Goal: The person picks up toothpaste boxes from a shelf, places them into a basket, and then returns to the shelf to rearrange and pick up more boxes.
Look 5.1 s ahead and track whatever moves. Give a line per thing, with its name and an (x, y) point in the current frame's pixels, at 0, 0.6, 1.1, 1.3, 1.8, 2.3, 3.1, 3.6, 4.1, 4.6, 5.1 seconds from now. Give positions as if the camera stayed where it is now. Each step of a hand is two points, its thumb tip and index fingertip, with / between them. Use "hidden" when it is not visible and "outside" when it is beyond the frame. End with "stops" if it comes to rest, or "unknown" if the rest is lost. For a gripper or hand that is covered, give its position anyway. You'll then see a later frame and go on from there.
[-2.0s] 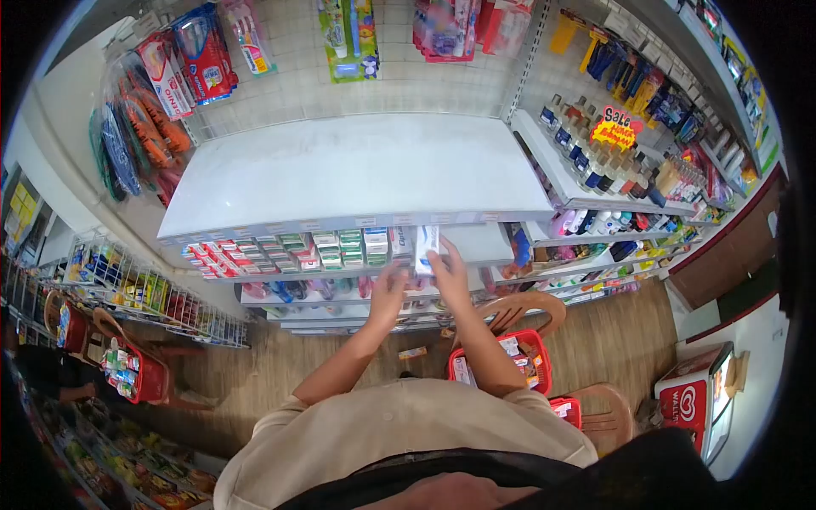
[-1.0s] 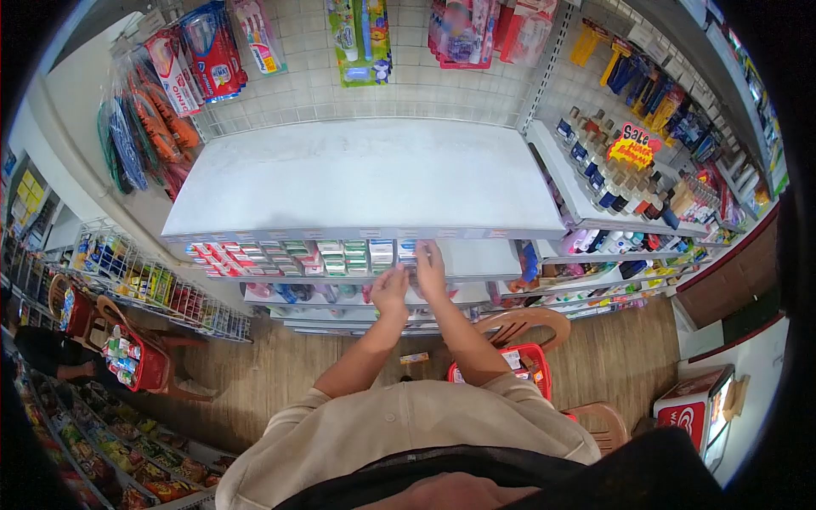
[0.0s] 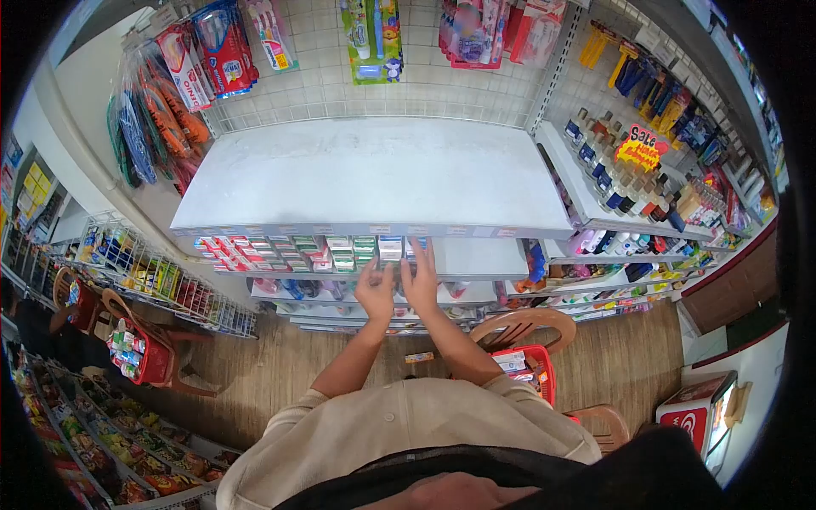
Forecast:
left hand: (389, 264)/(378, 255) (385, 261)/(378, 255) (386, 271)/(378, 267) (385, 270)/(378, 267) (384, 270)/(377, 270) (363, 267)/(358, 261) (356, 259)/(351, 245) (357, 260)/(353, 246) (399, 388)/(398, 383) (399, 396)/(391, 391) (409, 448)/(404, 441)
right hand: (407, 259)/(414, 237) (407, 257)/(413, 236) (405, 266)/(415, 237) (406, 268)/(415, 237) (406, 268)/(414, 237) (394, 278)/(404, 251) (372, 275)/(376, 243) (374, 275)/(378, 247) (449, 398)/(460, 384) (477, 373)/(474, 366) (483, 368)/(487, 360)

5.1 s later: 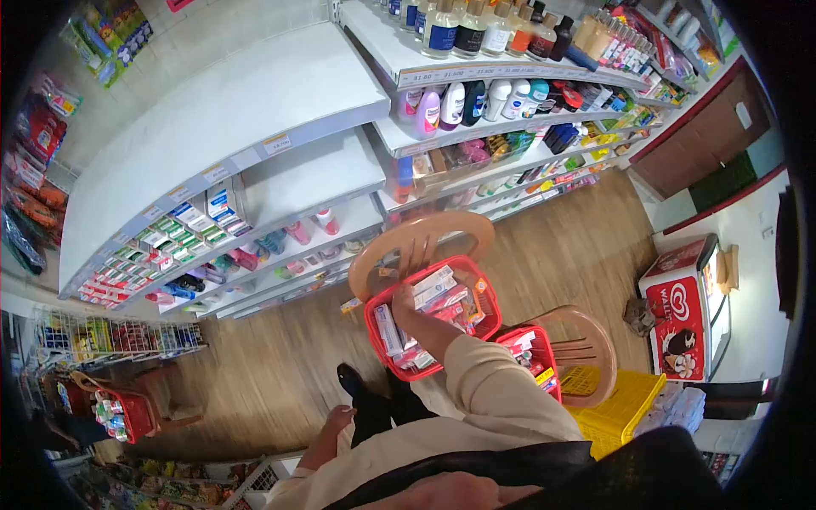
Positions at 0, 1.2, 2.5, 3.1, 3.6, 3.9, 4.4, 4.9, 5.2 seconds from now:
white and pink toothpaste box: hidden (386, 323) (226, 195) (221, 202) (209, 206) (213, 206) (215, 204) (204, 206) (202, 205)
white Sensodyne box with blue swoosh: hidden (354, 375) (260, 361) (228, 343) (233, 327) (233, 332) (232, 336) stops
white Sensodyne box with blue end: hidden (337, 378) (246, 366) (215, 346) (217, 333) (217, 337) (217, 342) stops
left hand: (360, 410)/(354, 403) (345, 372)/(352, 367) (251, 362)/(264, 355) (218, 342)/(230, 335) (220, 327)/(235, 321) (221, 332)/(233, 325) stops
right hand: (400, 301)/(402, 290) (381, 346)/(389, 329) (220, 183)/(231, 178) (214, 184)/(225, 183) (205, 222)/(208, 184) (206, 223)/(208, 186) (206, 221)/(211, 189) (194, 215)/(198, 187) (189, 213)/(193, 196)

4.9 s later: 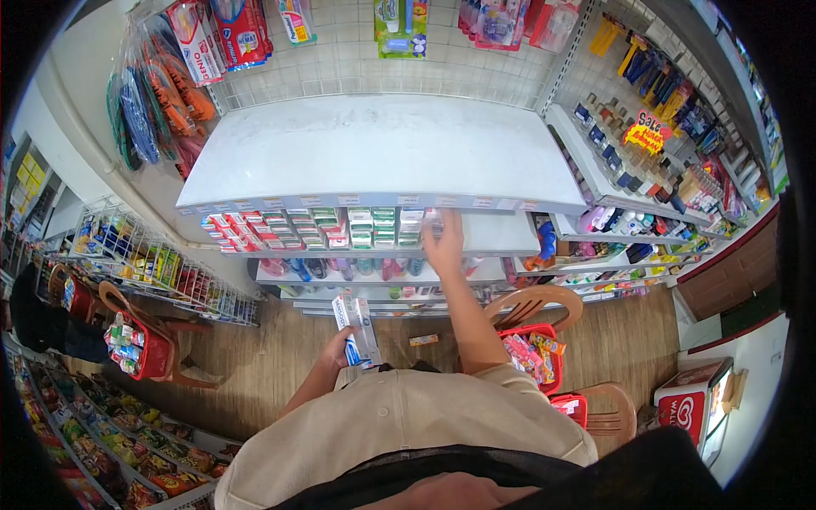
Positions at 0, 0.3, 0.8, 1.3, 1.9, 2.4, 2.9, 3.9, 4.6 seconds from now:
white Sensodyne box with blue swoosh: (366, 331) (363, 334) (361, 335) (370, 320) (424, 304) (464, 291) (490, 255) (466, 227) (451, 222)
white Sensodyne box with blue end: (345, 331) (343, 333) (342, 335) (350, 320) (390, 299) (386, 299) (386, 312) (374, 318) (361, 321)
left hand: (357, 325)/(366, 323) (354, 327)/(364, 325) (352, 330)/(363, 327) (352, 317)/(367, 312) (404, 297)/(398, 285) (393, 295)/(390, 285) (393, 307)/(388, 298) (379, 311)/(379, 307) (368, 314)/(367, 309)
right hand: (428, 219)/(442, 199) (428, 216)/(435, 204) (429, 216)/(436, 205) (433, 243)/(455, 226) (431, 320)/(426, 304) (488, 296)/(491, 276) (505, 225)/(493, 227) (482, 213)/(481, 208) (442, 235)/(470, 212)

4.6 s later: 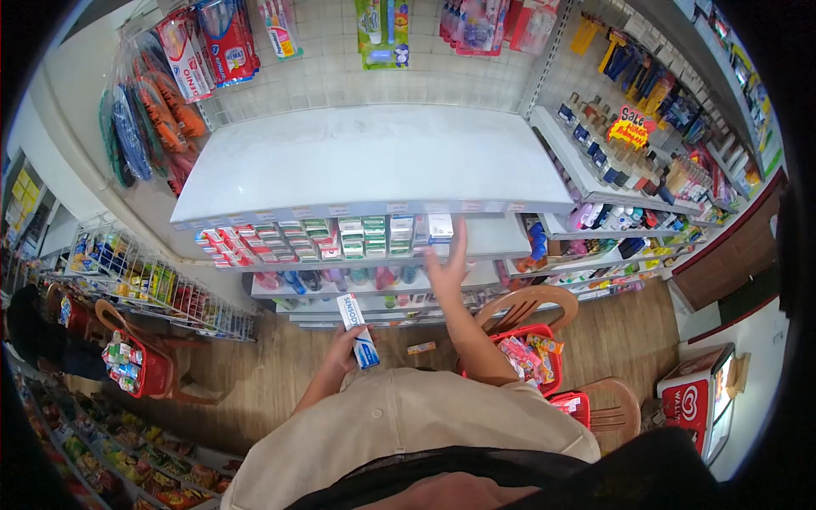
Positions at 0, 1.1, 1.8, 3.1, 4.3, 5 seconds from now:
white Sensodyne box with blue end: (357, 330) (353, 332) (370, 326) (445, 235) stops
left hand: (363, 323)/(362, 318) (359, 326)/(357, 321) (374, 320)/(375, 315) (375, 342)/(370, 338) (357, 362)/(353, 355) (354, 357)/(352, 353)
right hand: (432, 241)/(458, 217) (416, 219)/(437, 207) (412, 219)/(435, 208) (440, 244)/(450, 228) (417, 256)/(435, 251) (415, 254)/(434, 252)

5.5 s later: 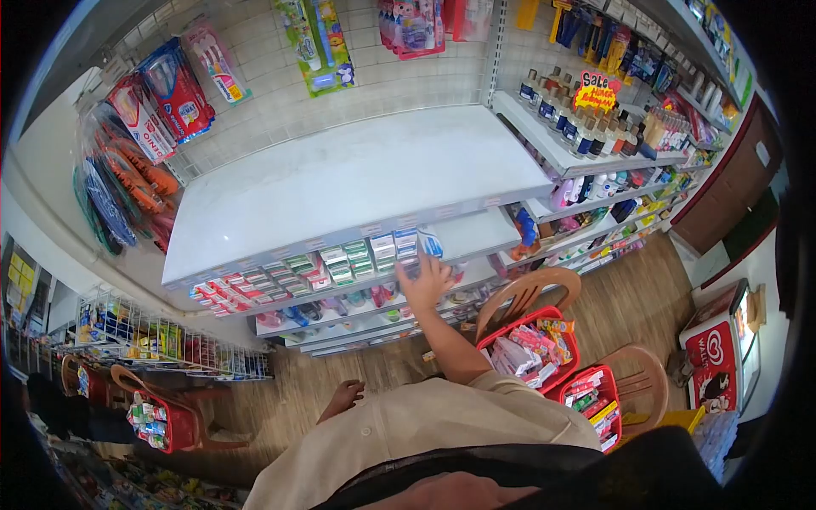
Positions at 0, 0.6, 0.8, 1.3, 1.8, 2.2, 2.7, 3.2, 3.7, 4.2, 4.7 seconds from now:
white Sensodyne box with blue end: (430, 244) (430, 242) (430, 242) (431, 242) (458, 234) (493, 245) (450, 240) (430, 236) (427, 242) stops
left hand: (364, 386)/(360, 378) (366, 385)/(361, 377) (366, 387)/(362, 378) (367, 386)/(363, 380) (369, 391)/(364, 385) (374, 374)/(373, 375) (372, 393)/(367, 387) (367, 396)/(362, 396) (368, 390)/(367, 387) (366, 392)/(365, 394) (372, 393)/(371, 395)
right hand: (400, 264)/(420, 250) (402, 262)/(420, 252) (403, 261)/(420, 252) (427, 257)/(444, 243) (463, 236)/(475, 225) (522, 229)/(513, 219) (459, 207)/(454, 208) (429, 233)/(438, 215) (423, 249)/(427, 231) (424, 253)/(429, 240) (423, 258)/(428, 241)

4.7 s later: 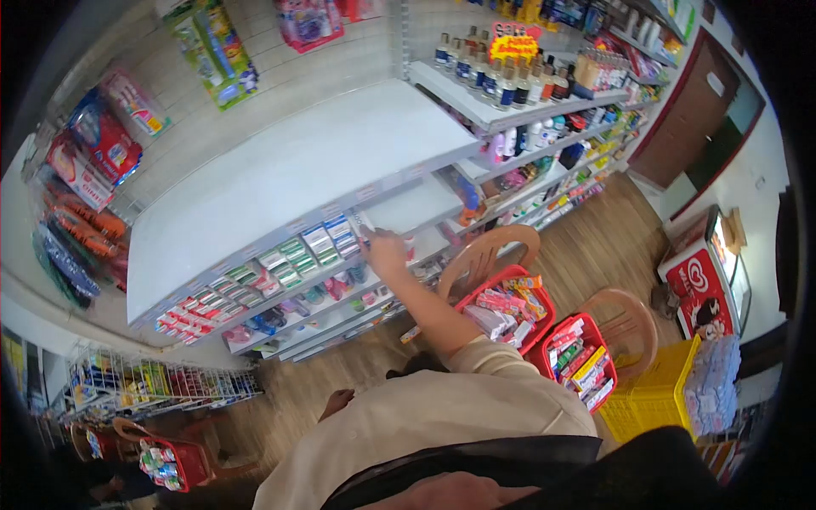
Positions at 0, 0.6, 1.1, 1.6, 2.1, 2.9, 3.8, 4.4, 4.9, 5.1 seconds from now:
white toothpaste box with red print: hidden hidden hidden (491, 328) (493, 320) (368, 223) (359, 227) stops
white toothpaste box with blue circle: hidden hidden hidden (471, 335) (473, 326) (347, 361) (341, 333) stops
left hand: (353, 386)/(352, 388) (366, 391)/(364, 395) (429, 384)/(425, 385) (470, 352)/(469, 351) (485, 316)/(478, 306) (337, 344)/(345, 346) (337, 313)/(342, 320) stops
right hand: (363, 243)/(364, 225) (398, 280)/(400, 258) (487, 326)/(503, 313) (485, 324)/(487, 314) (508, 327)/(492, 326) (369, 233)/(373, 207) (360, 240)/(362, 211) stops

